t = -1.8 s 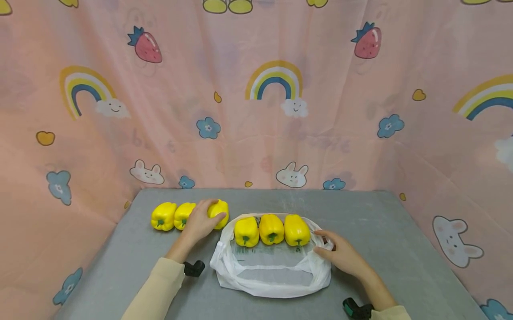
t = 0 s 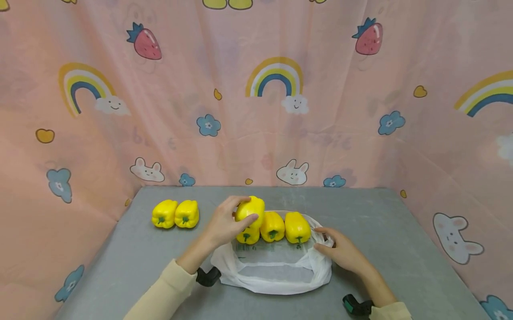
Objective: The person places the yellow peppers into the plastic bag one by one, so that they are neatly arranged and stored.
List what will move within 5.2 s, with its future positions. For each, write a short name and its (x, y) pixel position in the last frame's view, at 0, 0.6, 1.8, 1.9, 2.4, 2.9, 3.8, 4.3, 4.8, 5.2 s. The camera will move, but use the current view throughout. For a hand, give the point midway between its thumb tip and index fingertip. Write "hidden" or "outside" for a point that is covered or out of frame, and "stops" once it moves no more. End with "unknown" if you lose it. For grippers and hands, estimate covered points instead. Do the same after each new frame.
yellow bell pepper: (250, 212) (266, 228) (286, 256) (288, 257) (293, 259) (296, 262) (302, 264) stops
left hand: (262, 207) (278, 221) (299, 246) (300, 247) (305, 249) (307, 249) (305, 250) (288, 241) (267, 229) (249, 215)

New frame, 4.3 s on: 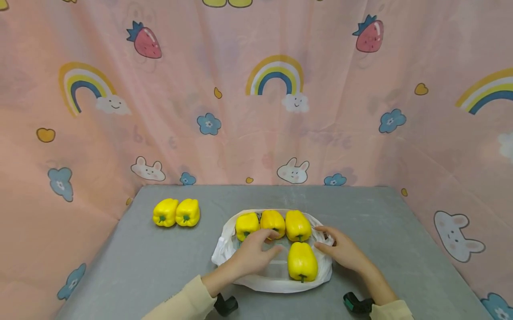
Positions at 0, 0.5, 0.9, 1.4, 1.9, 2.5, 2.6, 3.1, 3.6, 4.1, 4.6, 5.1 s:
yellow bell pepper: (188, 212) (188, 212) (188, 212) (188, 212) (188, 212) (188, 212) (188, 212) (188, 212) (190, 213) (194, 213) (197, 214) (204, 213)
left hand: (289, 240) (267, 227) (250, 214) (226, 203) (211, 197) (200, 194) (200, 194) (197, 195) (200, 200) (206, 204) (210, 204) (216, 203)

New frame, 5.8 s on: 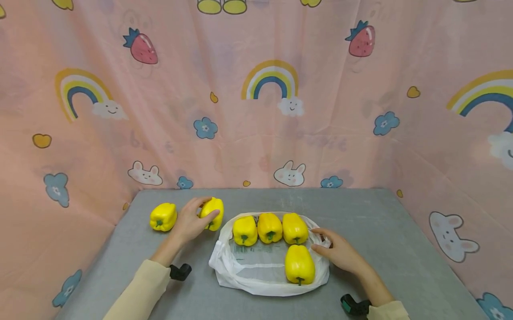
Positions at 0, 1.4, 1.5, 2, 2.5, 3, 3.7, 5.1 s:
yellow bell pepper: (212, 214) (236, 221) (239, 224) (248, 235) (257, 246) (265, 262) (266, 263) (271, 262)
left hand: (224, 205) (248, 213) (252, 216) (261, 224) (270, 235) (278, 248) (278, 248) (271, 245)

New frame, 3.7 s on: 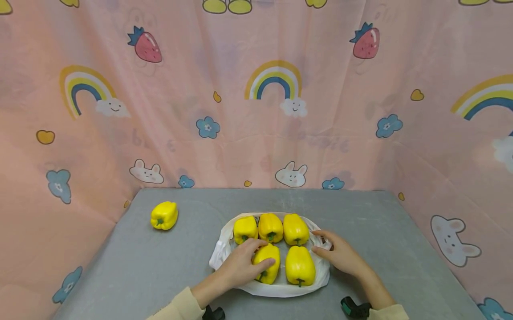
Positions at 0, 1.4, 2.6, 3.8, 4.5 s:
left hand: (279, 249) (272, 245) (236, 223) (190, 200) (173, 197)

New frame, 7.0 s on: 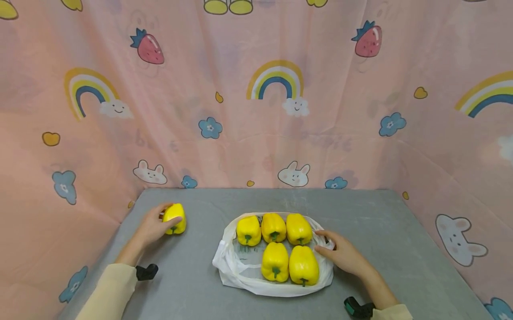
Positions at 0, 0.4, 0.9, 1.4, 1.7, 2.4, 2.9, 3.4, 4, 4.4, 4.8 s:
yellow bell pepper: (175, 219) (184, 219) (195, 218) (204, 219) (209, 218) (219, 219) (227, 225) (234, 234) (240, 246) (240, 252) (241, 260)
left hand: (185, 209) (194, 209) (206, 210) (215, 211) (221, 211) (231, 214) (239, 219) (246, 227) (251, 237) (252, 242) (254, 248)

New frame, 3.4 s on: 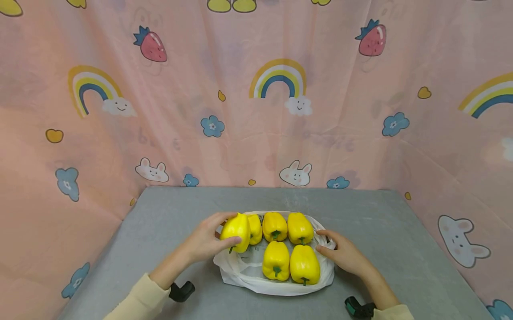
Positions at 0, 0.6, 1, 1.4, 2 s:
yellow bell pepper: (236, 233) (241, 245) (242, 251) (242, 259) hidden
left hand: (247, 226) (252, 236) (253, 241) (255, 247) unknown

